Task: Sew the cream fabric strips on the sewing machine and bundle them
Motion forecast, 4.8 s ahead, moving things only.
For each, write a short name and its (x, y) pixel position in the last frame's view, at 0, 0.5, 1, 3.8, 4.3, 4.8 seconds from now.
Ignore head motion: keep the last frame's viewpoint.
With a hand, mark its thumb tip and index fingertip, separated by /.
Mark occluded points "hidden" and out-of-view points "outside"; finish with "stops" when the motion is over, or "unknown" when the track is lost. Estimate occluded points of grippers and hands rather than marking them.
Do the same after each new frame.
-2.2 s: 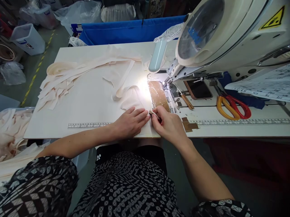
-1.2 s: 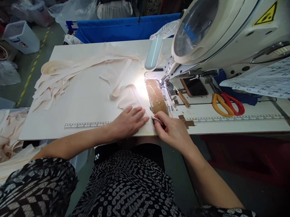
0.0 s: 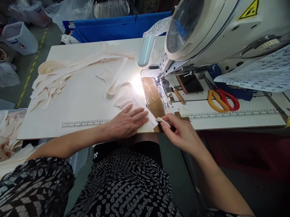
small black and white hand tool: (163, 122) (158, 122) (165, 127) (115, 146) (123, 133) (135, 115)
cream fabric piece: (126, 95) (126, 95) (126, 96) (106, 139) (103, 139) (103, 139)
cream fabric piece: hidden hidden hidden hidden (68, 70) (86, 69)
left hand: (137, 127)/(148, 120) (140, 134)/(151, 123) (142, 133)/(151, 124) (91, 149)/(91, 139) (55, 91)/(59, 88) (71, 90)/(74, 93)
right hand: (162, 123)/(162, 125) (157, 122)/(158, 124) (162, 127)/(164, 130) (114, 150)/(118, 148) unknown

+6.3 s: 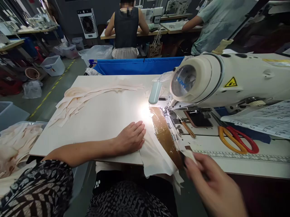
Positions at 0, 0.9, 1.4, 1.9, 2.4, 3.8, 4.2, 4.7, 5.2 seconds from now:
small black and white hand tool: (188, 157) (147, 123) (153, 129) (151, 130) (152, 129) (151, 129) (149, 127) (152, 130) (152, 133)
cream fabric piece: (155, 154) (152, 153) (152, 153) (152, 154) (151, 154) (149, 155) stops
left hand: (145, 140)/(146, 130) (145, 139)/(145, 130) (143, 138)/(146, 130) (142, 140)/(146, 132) (141, 140)/(146, 132) (141, 141)/(146, 132) (141, 141)/(146, 131) (141, 141)/(146, 132) (140, 144)/(147, 134)
right hand: (177, 151)/(176, 151) (146, 124)/(149, 128) (152, 129)/(155, 134) (150, 130)/(152, 132) (151, 129)/(152, 131) (150, 129)/(152, 132) (148, 127)/(150, 130) (151, 129)/(156, 134) (151, 133)/(152, 137)

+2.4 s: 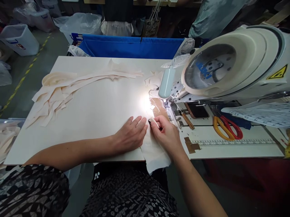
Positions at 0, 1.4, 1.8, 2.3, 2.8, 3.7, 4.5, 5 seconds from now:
small black and white hand tool: (153, 122) (153, 123) (151, 121) (154, 124) (154, 127) (157, 134) (157, 136) (170, 145)
left hand: (142, 134)/(147, 125) (142, 136)/(146, 125) (142, 135)/(146, 124) (142, 135)/(146, 125) (141, 139)/(147, 127) (140, 139)/(146, 128) (143, 141)/(149, 132) (144, 141)/(148, 133)
right hand: (152, 122)/(153, 125) (152, 123)/(154, 126) (150, 120)/(152, 124) (153, 124)/(159, 129) (153, 127)/(154, 131) (155, 133)/(157, 137) (156, 136)/(158, 141) (166, 145)/(169, 151)

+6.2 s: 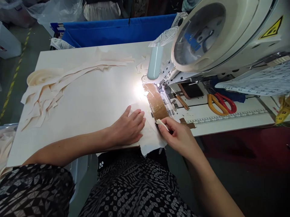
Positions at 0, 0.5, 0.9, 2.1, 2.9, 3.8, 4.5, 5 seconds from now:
small black and white hand tool: (161, 124) (151, 118) (151, 118) (156, 122) (156, 123) (160, 126) (157, 123) (153, 116)
cream fabric piece: (148, 131) (144, 128) (145, 128) (146, 124) (146, 121) (146, 121) (143, 111) (137, 106)
left hand: (142, 132)/(144, 118) (137, 126)/(143, 118) (142, 129)/(145, 119) (145, 134)/(148, 124) (145, 134)/(148, 124) (143, 135)/(150, 126) (137, 123)/(145, 118) (137, 126)/(144, 117)
right hand: (158, 125)/(161, 129) (150, 118)/(152, 122) (150, 120)/(155, 125) (157, 123)/(157, 125) (156, 124)/(153, 122) (160, 126)/(156, 125) (157, 122)/(154, 123) (152, 116)/(150, 116)

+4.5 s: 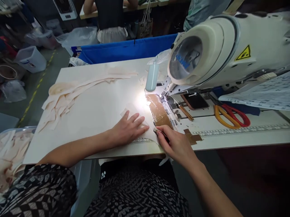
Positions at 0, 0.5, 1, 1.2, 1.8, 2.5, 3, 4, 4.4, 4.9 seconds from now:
small black and white hand tool: (159, 133) (154, 125) (156, 131) (161, 131) (160, 137) (160, 137) (161, 134) (167, 138) (158, 136) (167, 138)
cream fabric piece: (145, 120) (139, 115) (141, 116) (141, 115) (140, 117) (140, 119) (135, 116) (136, 118) (134, 117) (135, 116)
left hand: (139, 132)/(147, 127) (139, 134)/(146, 126) (140, 136)/(146, 127) (140, 140)/(149, 130) (140, 140)/(149, 131) (144, 145)/(153, 136) (142, 139)/(146, 130) (144, 144)/(149, 135) (144, 145)/(151, 136) (142, 143)/(149, 134)
right hand: (158, 131)/(155, 132) (153, 125)/(151, 125) (155, 130)/(154, 133) (161, 131)/(159, 130) (159, 136)/(157, 139) (159, 136)/(156, 138) (160, 134)/(158, 133) (166, 138)/(162, 137) (158, 135)/(155, 136) (166, 139)/(162, 139)

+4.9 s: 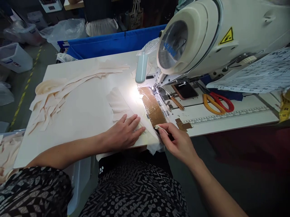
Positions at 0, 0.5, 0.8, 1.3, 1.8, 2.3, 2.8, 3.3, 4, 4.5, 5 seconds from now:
small black and white hand tool: (160, 129) (146, 123) (146, 122) (154, 125) (147, 126) (153, 130) (157, 136) (151, 126) (148, 126) (152, 127) (146, 126)
cream fabric piece: (129, 110) (125, 105) (124, 105) (125, 106) (125, 105) (126, 105) (126, 106) (124, 97) stops
left hand: (137, 136)/(144, 127) (136, 134)/(139, 123) (136, 134)/(140, 124) (135, 134)/(140, 125) (139, 138)/(144, 128) (139, 138)/(144, 129) (142, 142)/(147, 133) (136, 131)/(140, 123) (137, 134)/(141, 126) (138, 136)/(143, 128) (139, 137)/(143, 129)
right hand: (159, 130)/(155, 130) (147, 121)/(144, 122) (144, 121)/(142, 122) (153, 125)/(151, 126) (148, 127)/(146, 130) (154, 130)/(151, 130) (158, 138)/(156, 142) (150, 125)/(148, 126) (147, 126)/(146, 129) (151, 127)/(150, 128) (148, 128)/(147, 132)

